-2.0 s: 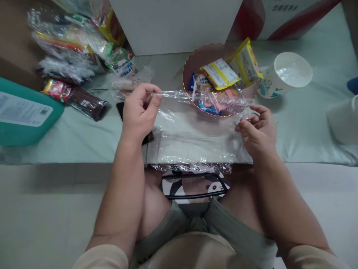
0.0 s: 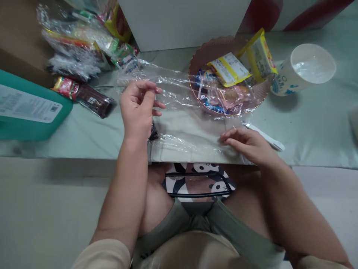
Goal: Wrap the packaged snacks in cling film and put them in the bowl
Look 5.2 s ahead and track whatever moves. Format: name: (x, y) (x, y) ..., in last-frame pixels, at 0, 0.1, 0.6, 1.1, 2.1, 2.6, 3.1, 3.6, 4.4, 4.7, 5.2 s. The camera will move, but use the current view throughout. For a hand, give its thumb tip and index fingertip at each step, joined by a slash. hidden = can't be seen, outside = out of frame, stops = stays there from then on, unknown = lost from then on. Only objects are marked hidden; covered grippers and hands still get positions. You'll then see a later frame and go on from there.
clear cling film sheet: (193, 111) (192, 111) (188, 111) (184, 110) stops
left hand: (156, 81)/(153, 87) (149, 78)/(148, 85) (134, 82)/(132, 84) (125, 91)/(123, 83) (124, 92)/(119, 83) (129, 92)/(126, 84) (128, 93)/(123, 85) (130, 92)/(125, 84) (123, 96)/(119, 87) stops
right hand: (225, 140)/(225, 137) (228, 133)/(227, 135) (217, 150)/(221, 141) (226, 141)/(234, 140) (232, 133)/(240, 129) (232, 136)/(243, 134) (235, 131)/(247, 126) (231, 131)/(240, 125) (234, 135)/(236, 129) (227, 136)/(225, 133) (237, 134)/(238, 140)

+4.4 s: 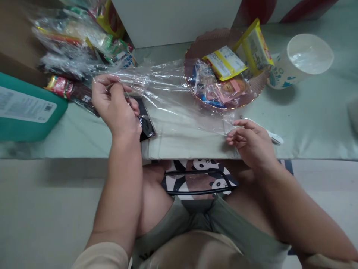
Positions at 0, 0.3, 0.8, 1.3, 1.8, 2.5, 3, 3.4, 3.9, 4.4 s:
left hand: (117, 92)/(112, 82) (116, 93)/(111, 82) (117, 91)/(114, 81) (123, 89)/(121, 78) (123, 89)/(119, 79) (127, 89)/(124, 81) (121, 90)/(118, 81) (125, 89)/(122, 80) stops
right hand: (232, 129)/(233, 123) (224, 131)/(222, 128) (234, 129)/(235, 134) (233, 128)/(233, 126) (237, 126)/(232, 130) (235, 128)/(230, 131) (239, 119)/(236, 123) (233, 122)/(234, 123) (243, 115)/(240, 118) (241, 115)/(241, 122)

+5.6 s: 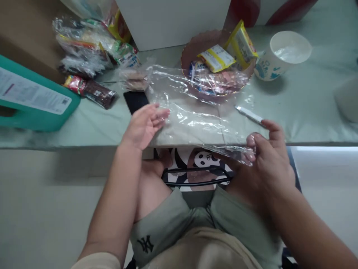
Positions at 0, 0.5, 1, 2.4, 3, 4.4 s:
clear cling film sheet: (201, 116) (222, 141) (213, 155) (213, 153) (218, 156) (213, 136)
left hand: (160, 108)/(159, 108) (180, 163)/(175, 157) (170, 176)/(168, 172) (176, 173)/(171, 164) (168, 168)/(169, 163) (175, 122)/(176, 125)

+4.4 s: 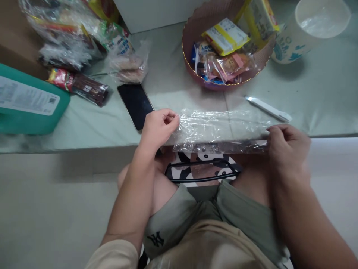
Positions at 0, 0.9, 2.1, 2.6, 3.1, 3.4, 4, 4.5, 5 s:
clear cling film sheet: (221, 133) (222, 130) (217, 118) (228, 129) (211, 117) (218, 108) (214, 116) (204, 116) (201, 120)
left hand: (178, 118)/(178, 121) (184, 113)/(185, 108) (198, 100)/(195, 105) (197, 101)/(200, 102) (194, 95)/(189, 85) (210, 106)/(211, 104) (198, 108)/(196, 107) (190, 113)/(185, 108) (185, 106)/(197, 103)

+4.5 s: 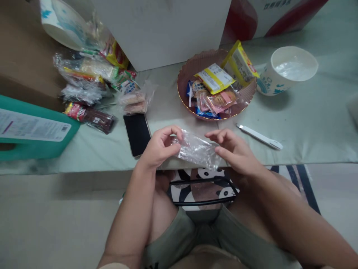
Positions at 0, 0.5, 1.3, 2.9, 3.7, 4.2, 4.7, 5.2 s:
clear cling film sheet: (197, 149) (195, 152) (198, 153) hidden (126, 95) (173, 147) (185, 142) (194, 150)
clear packet of pinkish biscuits: (135, 102) (135, 102) (135, 102) (135, 102) (125, 99) (172, 139) (185, 136) (181, 146)
left hand: (184, 147)/(180, 143) (181, 139)/(190, 138) (199, 148)/(199, 144) (90, 100)/(103, 109) (92, 103)/(110, 114) (173, 135)/(177, 133) (190, 138)/(187, 130) (173, 140)/(179, 132)
right hand: (211, 150)/(215, 147) (196, 164)/(197, 164) (200, 153)/(202, 141) (206, 56)/(219, 53) (133, 108)/(121, 93) (189, 164)/(177, 154) (192, 157)/(184, 143) (190, 163)/(198, 125)

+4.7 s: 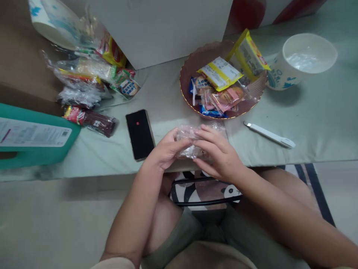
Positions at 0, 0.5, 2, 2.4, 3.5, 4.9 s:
clear cling film sheet: (191, 144) (202, 154) (202, 142) (202, 141) (202, 140) (209, 144)
clear packet of pinkish biscuits: (191, 138) (188, 150) (200, 143) (200, 141) (200, 141) (204, 144)
white utility knife: (270, 135) hidden (264, 135) (254, 160) (222, 173) (272, 141)
left hand: (196, 140)/(192, 131) (179, 144)/(185, 134) (198, 141)/(197, 140) (199, 142)/(197, 134) (198, 139)/(199, 131) (180, 131)/(182, 133)
right hand: (199, 160)/(190, 146) (197, 167)/(206, 127) (258, 140)/(263, 131) (249, 160)/(249, 166) (220, 175)/(225, 190) (252, 149)/(243, 147)

